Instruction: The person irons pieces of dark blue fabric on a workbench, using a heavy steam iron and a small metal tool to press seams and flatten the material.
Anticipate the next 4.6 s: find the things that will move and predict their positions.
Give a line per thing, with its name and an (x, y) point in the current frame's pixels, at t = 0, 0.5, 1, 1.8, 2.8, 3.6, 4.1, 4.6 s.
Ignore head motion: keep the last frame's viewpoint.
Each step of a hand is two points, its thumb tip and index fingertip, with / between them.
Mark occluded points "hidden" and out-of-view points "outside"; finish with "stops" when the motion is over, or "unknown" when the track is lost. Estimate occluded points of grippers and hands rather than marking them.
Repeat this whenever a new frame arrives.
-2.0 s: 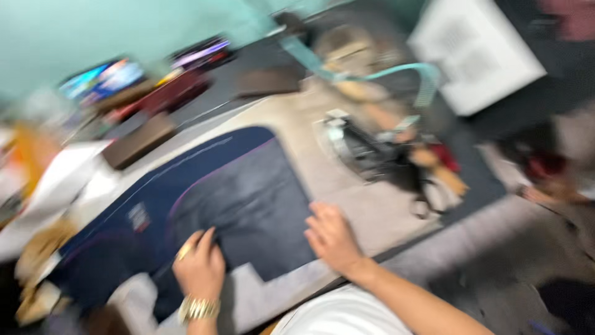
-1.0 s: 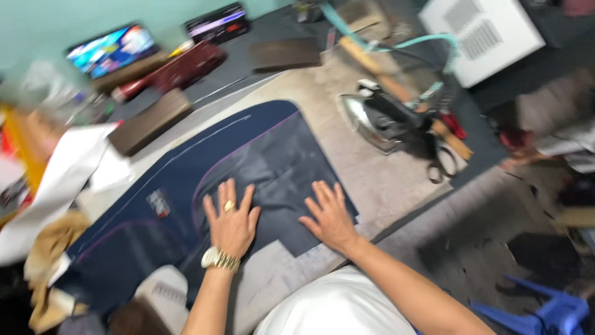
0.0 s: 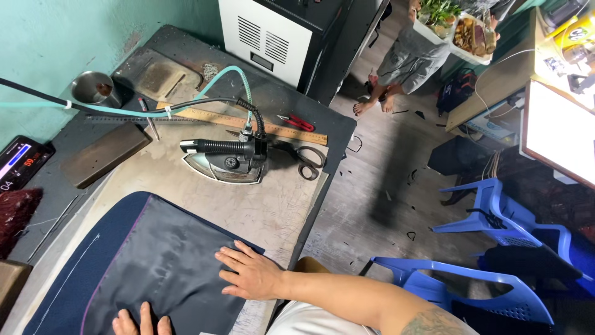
dark blue lined jacket panel: (130, 274) (130, 274) (130, 274) (130, 274) outside (124, 322) (127, 325) outside
left hand: (163, 315)/(162, 317) (156, 316)/(156, 317) (156, 317)/(133, 305) (164, 317)/(144, 301) (197, 315)/(191, 299) outside outside outside
right hand: (224, 291)/(225, 274) (221, 291)/(221, 274) (214, 286)/(212, 271) (213, 292)/(210, 272) (265, 254)/(261, 254) (188, 205)/(178, 202) (116, 200)/(123, 193) (168, 247)/(163, 247)

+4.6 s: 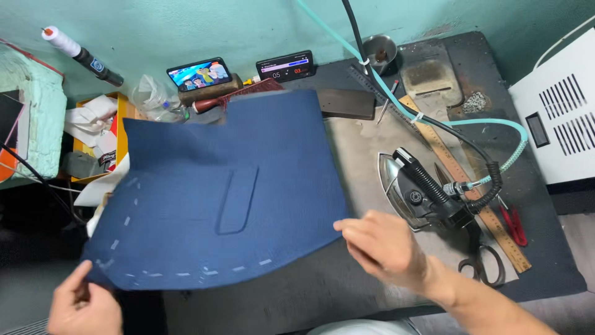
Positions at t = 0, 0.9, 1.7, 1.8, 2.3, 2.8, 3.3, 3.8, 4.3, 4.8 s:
dark blue lined jacket panel: (223, 195) (233, 249) (236, 242) stops
steam iron: (421, 193) (421, 193) (417, 189) (412, 188) (359, 195) (405, 175) (417, 175) (408, 194) (410, 191) (415, 187)
thin pointed metal tool: (274, 120) (274, 120) (274, 120) (274, 120) (274, 120) (274, 120) (274, 120) (274, 120) (297, 117) (312, 204)
left hand: (92, 279)/(85, 262) (262, 245)/(267, 230) (326, 221)/(326, 201) (321, 213)/(322, 196) (290, 184)/(288, 171) (313, 201)/(319, 189) (329, 208)/(337, 192) (328, 203)/(336, 189) (282, 119)/(282, 116) (328, 213)/(327, 214)
right hand: (349, 239)/(345, 235) (309, 242)/(306, 239) (407, 181)/(422, 159) (397, 168)/(408, 169) (344, 184)/(358, 186) (396, 162)/(412, 162) (392, 199)/(395, 197) (397, 187)/(412, 184) (402, 183)/(420, 179) (336, 227)/(330, 217)

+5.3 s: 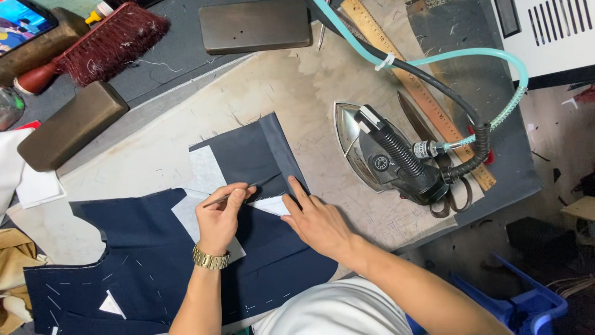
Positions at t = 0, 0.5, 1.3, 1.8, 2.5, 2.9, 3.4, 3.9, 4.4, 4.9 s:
steam iron: (388, 154) (388, 154) (388, 154) (335, 195) (353, 143) (365, 152) (336, 183) (321, 175) (339, 129) (314, 184)
thin pointed metal tool: (242, 190) (246, 187) (247, 187) (247, 187) (247, 185) (237, 176) (243, 171) (239, 167) (232, 156) (235, 153)
left hand: (243, 189)/(248, 184) (246, 187)/(251, 182) (247, 187)/(250, 181) (249, 188)/(253, 181) (247, 187)/(251, 180) (238, 176)/(242, 170) (244, 171)/(248, 165) (238, 169)/(241, 162) (228, 158)/(233, 152) (232, 156)/(236, 149)
right hand: (284, 215)/(286, 196) (311, 201)/(307, 200) (364, 152)/(374, 143) (319, 213)/(328, 188) (337, 134)/(360, 119) (353, 143)/(371, 130) (326, 190)/(337, 177) (301, 182)/(321, 162) (322, 119)/(346, 111) (294, 208)/(307, 182)

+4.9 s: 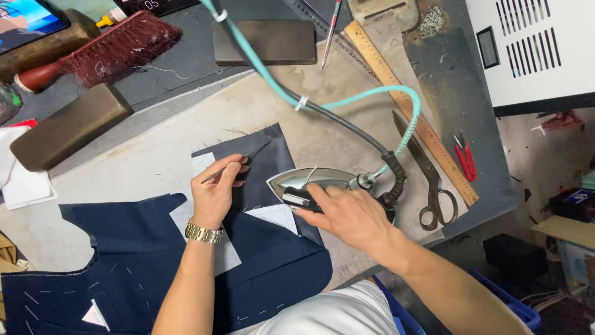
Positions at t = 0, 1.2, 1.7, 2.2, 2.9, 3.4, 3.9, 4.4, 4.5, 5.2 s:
dark blue lined jacket panel: (174, 259) (174, 259) (174, 259) (192, 262) (186, 273) (181, 284) (200, 264) (170, 225) (173, 215) (173, 215)
steam iron: (318, 193) (317, 197) (311, 125) (375, 125) (381, 130) stops
thin pointed metal tool: (238, 161) (234, 155) (196, 111) (161, 97) stops
left hand: (237, 163)/(241, 156) (232, 156)/(236, 149) (165, 120)/(181, 116) (218, 261)/(201, 265) (277, 304)/(268, 283) outside/(163, 313) outside (124, 236)/(107, 220) (184, 261)/(177, 243) (226, 271)/(219, 247)
right hand: (300, 215)/(312, 190) (304, 230)/(310, 196) (292, 116)/(312, 105) (367, 102)/(384, 91) (331, 269)/(336, 239) (333, 308)/(323, 296) (352, 213)/(346, 208) (248, 201)/(248, 186) (254, 230)/(256, 214) (246, 270)/(249, 252)

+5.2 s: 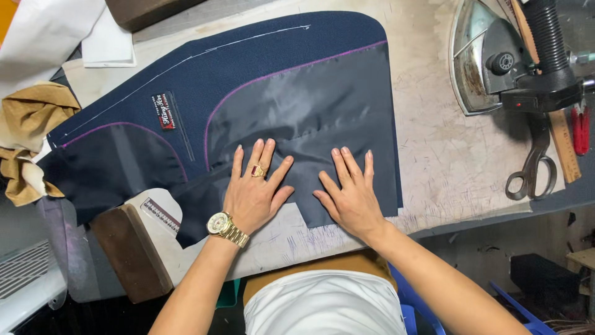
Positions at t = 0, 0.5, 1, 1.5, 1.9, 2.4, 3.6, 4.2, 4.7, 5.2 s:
steam iron: (511, 58) (511, 58) (511, 58) (511, 58) (511, 58) (501, 53) (465, 101) (462, 196) (443, 187) (471, 212)
left hand: (293, 187)/(293, 157) (295, 189)/(296, 160) (292, 188)/(292, 160) (301, 186)/(305, 169) (387, 214)/(396, 208) (393, 219)/(404, 212) (395, 221)/(408, 211) (394, 235)/(402, 225) (376, 231)/(383, 223) (371, 162)/(371, 139)
right hand: (314, 191)/(320, 172) (335, 207)/(343, 190) (388, 244)/(394, 237) (456, 242)/(455, 239) (534, 119)/(547, 107) (529, 12)/outside (483, 92)/(479, 72) (481, 247)/(467, 212) (451, 232)/(449, 199) (481, 244)/(477, 210)

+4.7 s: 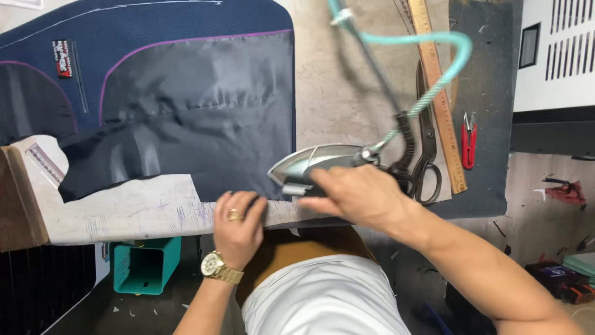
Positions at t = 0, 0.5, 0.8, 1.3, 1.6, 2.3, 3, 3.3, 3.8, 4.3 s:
dark blue lined jacket panel: (153, 98) (153, 98) (153, 98) (153, 98) (153, 98) (153, 98) (162, 101) outside (126, 60) (124, 93)
steam iron: (321, 172) (346, 201) (323, 151) (337, 209) (360, 163) (380, 96) stops
left hand: (258, 208)/(265, 201) (264, 141)/(265, 118) (262, 133)/(263, 109) (261, 132)/(263, 109) (275, 189)/(279, 167) (218, 179)/(214, 155) (45, 33)/(41, 11) outside outside (134, 124)/(123, 89)
right hand: (301, 206)/(314, 179) (334, 225)/(342, 195) (307, 179)/(320, 154) (323, 252)/(334, 220) (352, 167)/(363, 144) (365, 125)/(374, 106) (284, 23)/(297, 2) outside (236, 209)/(243, 213) (159, 180)/(168, 166)

